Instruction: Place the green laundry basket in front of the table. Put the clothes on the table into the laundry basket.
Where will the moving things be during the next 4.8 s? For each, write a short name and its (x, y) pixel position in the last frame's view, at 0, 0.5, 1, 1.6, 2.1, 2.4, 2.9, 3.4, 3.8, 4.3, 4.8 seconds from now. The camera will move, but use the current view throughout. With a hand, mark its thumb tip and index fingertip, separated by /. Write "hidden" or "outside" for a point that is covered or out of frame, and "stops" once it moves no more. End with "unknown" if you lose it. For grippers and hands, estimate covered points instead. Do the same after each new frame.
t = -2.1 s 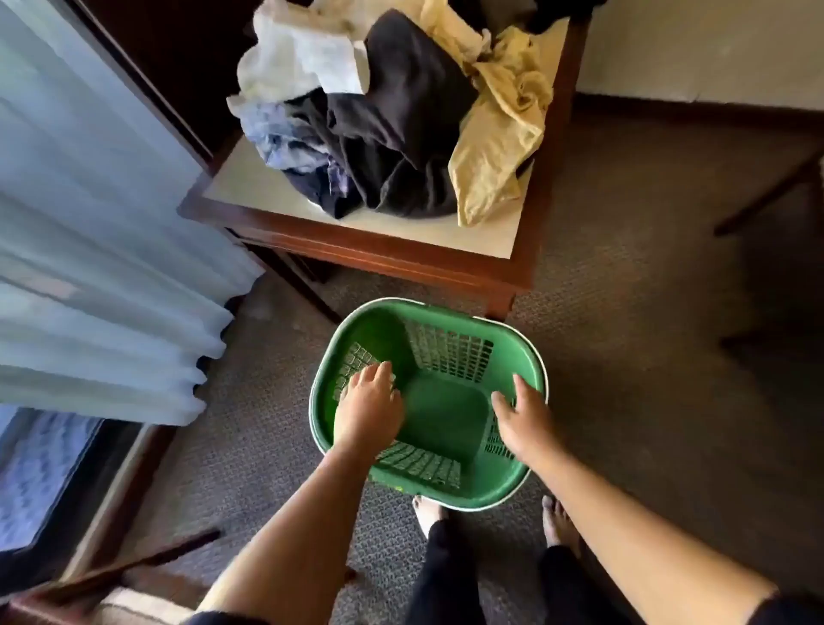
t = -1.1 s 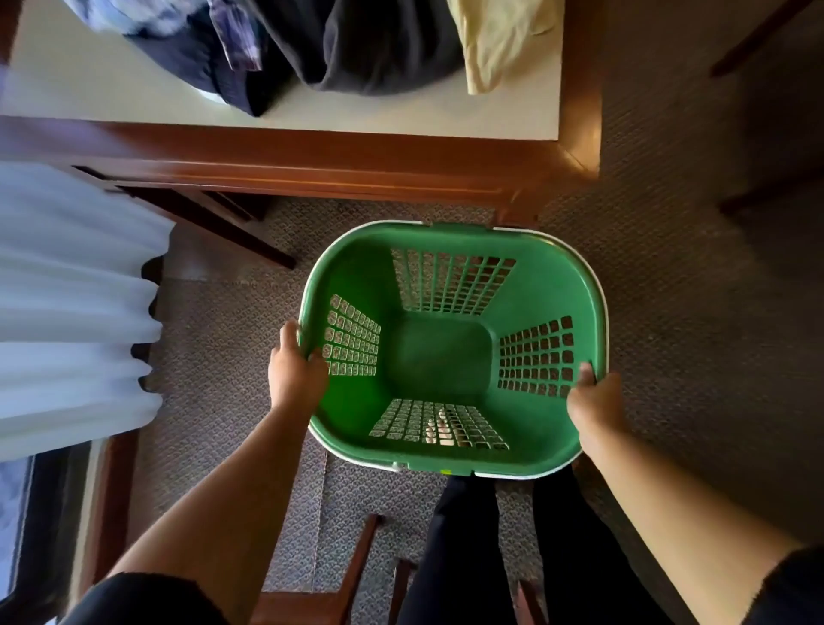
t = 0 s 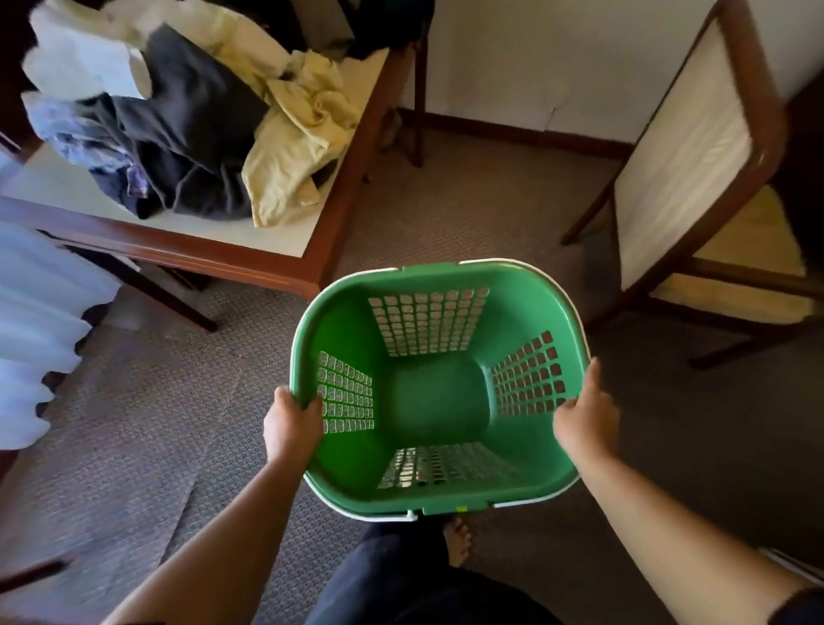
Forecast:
green laundry basket: (438, 389) (467, 309) (464, 259) (443, 260) (429, 274) stops
left hand: (321, 394)/(304, 402) (375, 353)/(370, 345) (418, 328)/(410, 322) (446, 328)/(432, 325) (428, 342)/(413, 338) (424, 331)/(389, 356) (456, 290)/(425, 292) (470, 161)/(438, 150) (445, 63)/(420, 44) outside (354, 2)/outside
right hand: (570, 406)/(599, 355) (578, 296)/(593, 252) (549, 241)/(541, 204) (505, 237)/(496, 210) (488, 256)/(482, 231) (488, 260)/(485, 236) (478, 247)/(464, 231) (493, 147)/(474, 129) (472, 46)/(450, 21) outside outside

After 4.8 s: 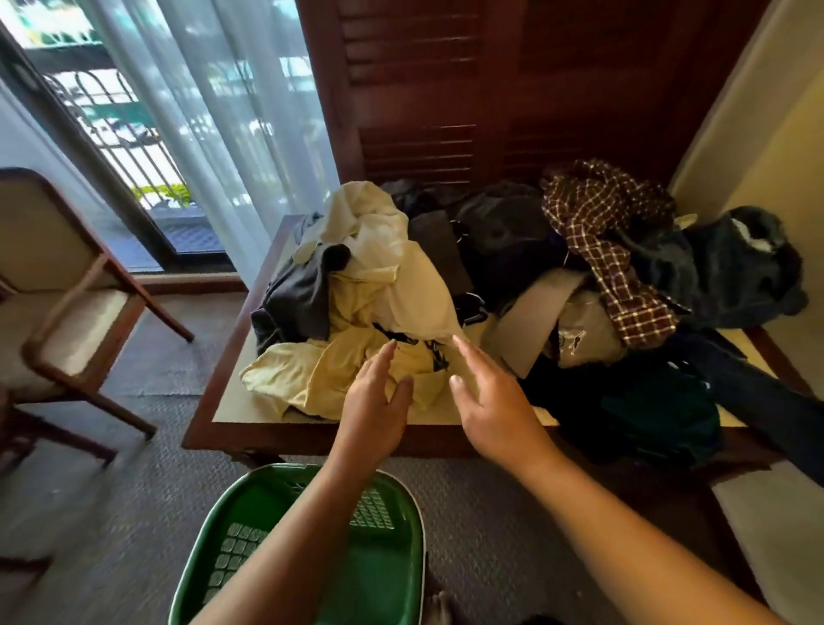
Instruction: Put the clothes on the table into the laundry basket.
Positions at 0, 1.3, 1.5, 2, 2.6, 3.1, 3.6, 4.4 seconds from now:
yellow printed shirt: (328, 371) (367, 352) (372, 368) (357, 382) (345, 395) (337, 447) (307, 526) hidden
cream garment: (386, 258) (386, 258) (386, 258) (382, 247) (427, 335) (445, 392) (378, 509) (348, 602)
left hand: (409, 377)/(393, 339) (378, 268)/(353, 271) (363, 289)/(361, 283) (346, 301)/(337, 304) (356, 310)/(348, 309) (312, 386)/(334, 360) (222, 508)/(274, 488) (266, 573)/(286, 567)
right hand: (453, 373)/(455, 331) (385, 274)/(373, 266) (391, 250)/(368, 252) (385, 255)/(381, 251) (408, 329)/(397, 296) (420, 361)/(445, 367) (352, 489)/(384, 497) (305, 566)/(345, 570)

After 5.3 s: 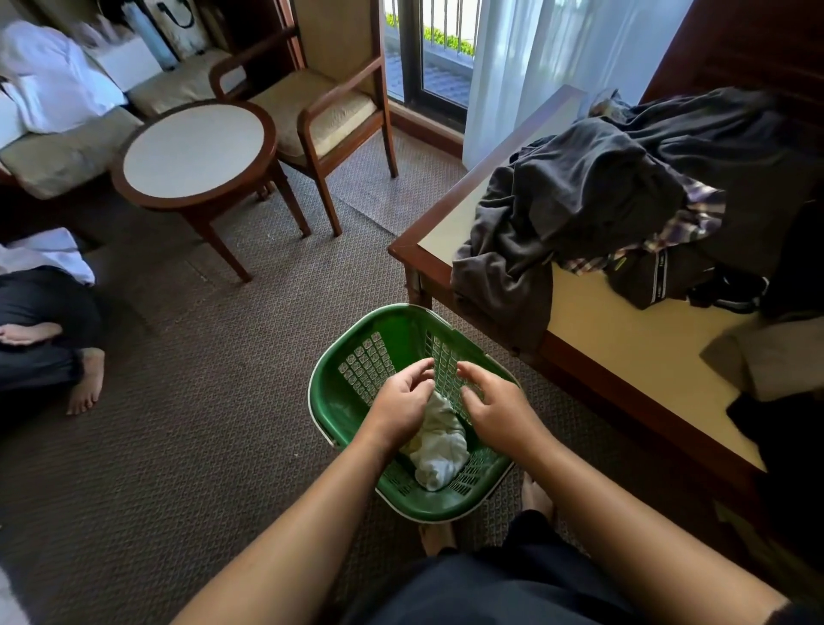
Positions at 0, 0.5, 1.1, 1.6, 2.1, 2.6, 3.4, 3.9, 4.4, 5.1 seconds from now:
dark gray sweatshirt: (566, 206) (566, 206) (566, 206) (588, 177) (569, 191) (585, 222) (558, 235) (540, 218) (493, 232) (480, 258)
purple plaid garment: (685, 216) (685, 216) (685, 216) (685, 216) (685, 216) (685, 216) (685, 216) (658, 210) (577, 241) (570, 289)
left hand: (433, 383)/(435, 361) (510, 319)/(518, 292) (603, 181)/(519, 175) (558, 199)/(568, 176) (573, 219)/(539, 170) (570, 204)/(560, 224) unknown
right hand: (463, 388)/(459, 360) (529, 319)/(534, 288) (635, 218)/(634, 182) (634, 207)/(655, 152) (601, 198)/(592, 177) (632, 216)/(621, 170) (603, 189)/(601, 194) (573, 209)/(584, 181) (563, 245)/(595, 190) (598, 220)/(595, 228)

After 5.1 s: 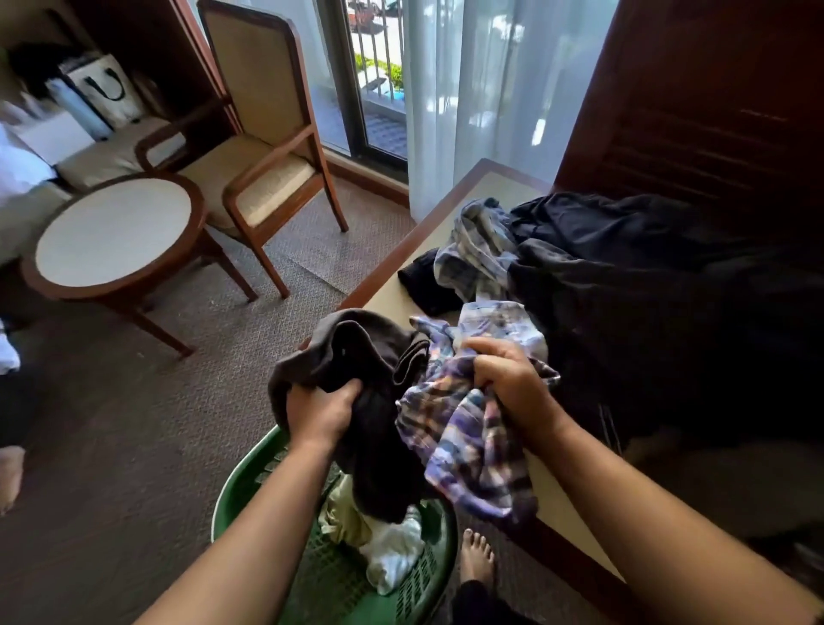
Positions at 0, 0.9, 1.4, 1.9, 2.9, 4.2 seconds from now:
dark gray sweatshirt: (360, 399) (367, 414) (381, 389) (347, 393) (280, 582) outside
purple plaid garment: (466, 425) (488, 456) (480, 363) (430, 336) (396, 496) (391, 532)
left hand: (363, 376)/(341, 363) (360, 390)/(331, 378) (383, 364)/(350, 351) (360, 360)/(341, 346) (270, 537)/(246, 512) (294, 561)/(303, 536)
right hand: (470, 373)/(469, 381) (446, 476)/(455, 411) (510, 329)/(528, 320) (444, 290)/(449, 265) (333, 521)/(343, 511) (345, 557)/(352, 524)

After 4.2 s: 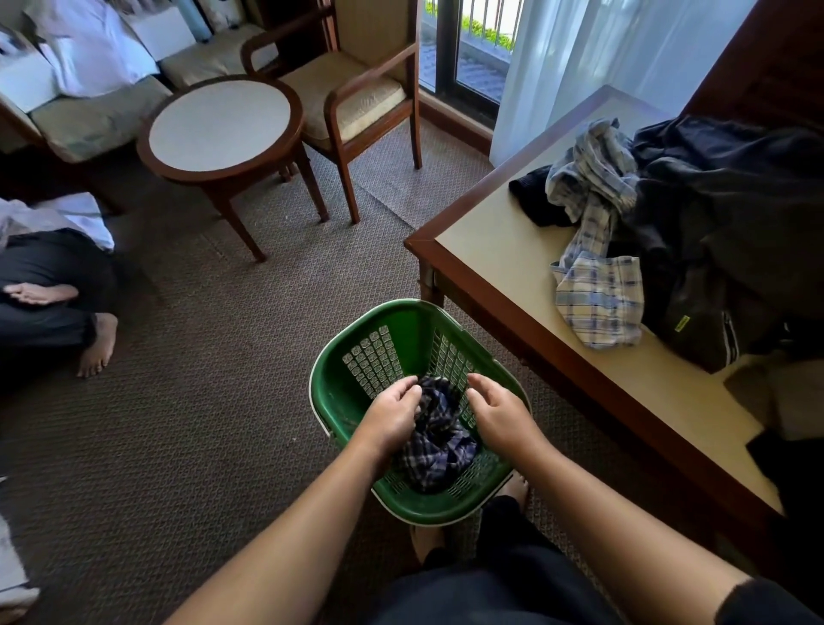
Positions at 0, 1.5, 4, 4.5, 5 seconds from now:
light blue plaid garment: (596, 232) (623, 169) (630, 230) (574, 265) (567, 282)
dark gray athletic pants: (702, 277) (702, 277) (683, 310) (632, 323) (621, 346)
left hand: (420, 389)/(420, 378) (621, 202)/(627, 194) (602, 183)/(630, 188) (555, 225)/(561, 238) (552, 242)/(564, 254)
right hand: (468, 390)/(468, 373) (641, 174)/(636, 150) (739, 237)/(734, 232) (659, 310)/(660, 304) (658, 349)/(677, 275)

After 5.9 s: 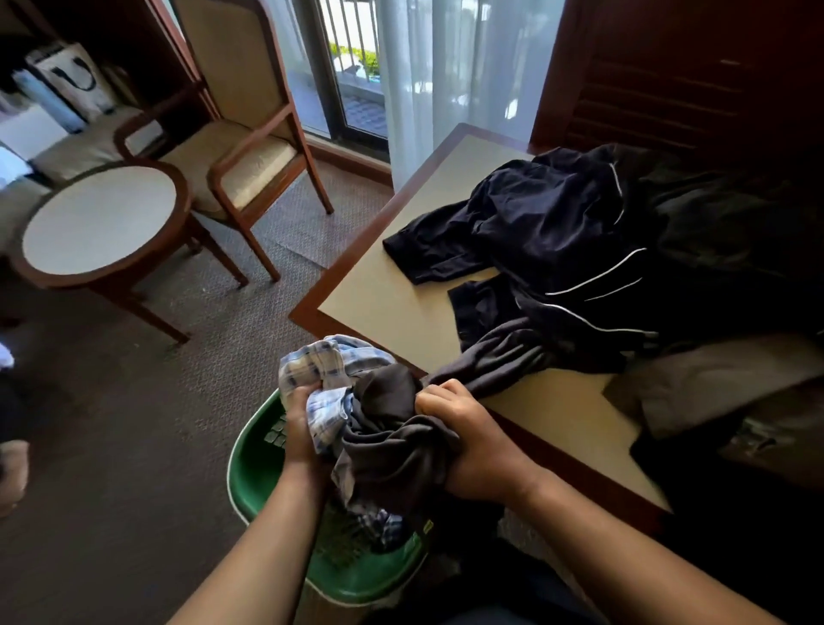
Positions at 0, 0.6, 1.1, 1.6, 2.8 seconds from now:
light blue plaid garment: (328, 384) (285, 446) (267, 575) (267, 575) hidden
dark gray athletic pants: (412, 432) (322, 527) (326, 508) (351, 517) (424, 458)
left hand: (326, 377)/(359, 364) (246, 449)/(244, 449) (297, 494)/(306, 478) (309, 503)/(314, 472) (512, 281)/(515, 254)
right hand: (409, 442)/(429, 434) (329, 556)/(337, 542) (326, 536)/(348, 513) (346, 520)/(361, 474) (545, 287)/(561, 254)

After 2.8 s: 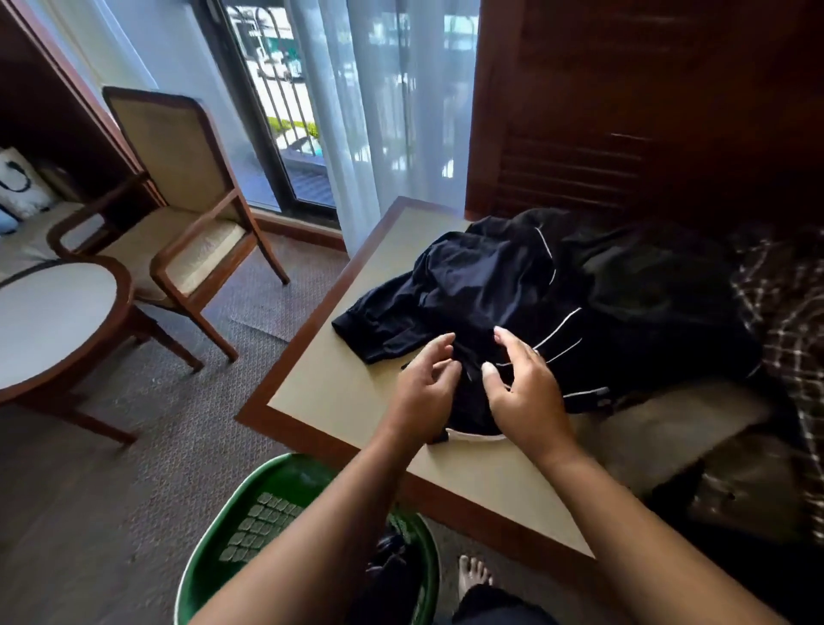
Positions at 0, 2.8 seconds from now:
navy jacket with white piping: (489, 303) (277, 547)
left hand: (455, 364)/(456, 335) (94, 623)/outside
right hand: (488, 367)/(499, 330) (349, 517)/(333, 532)

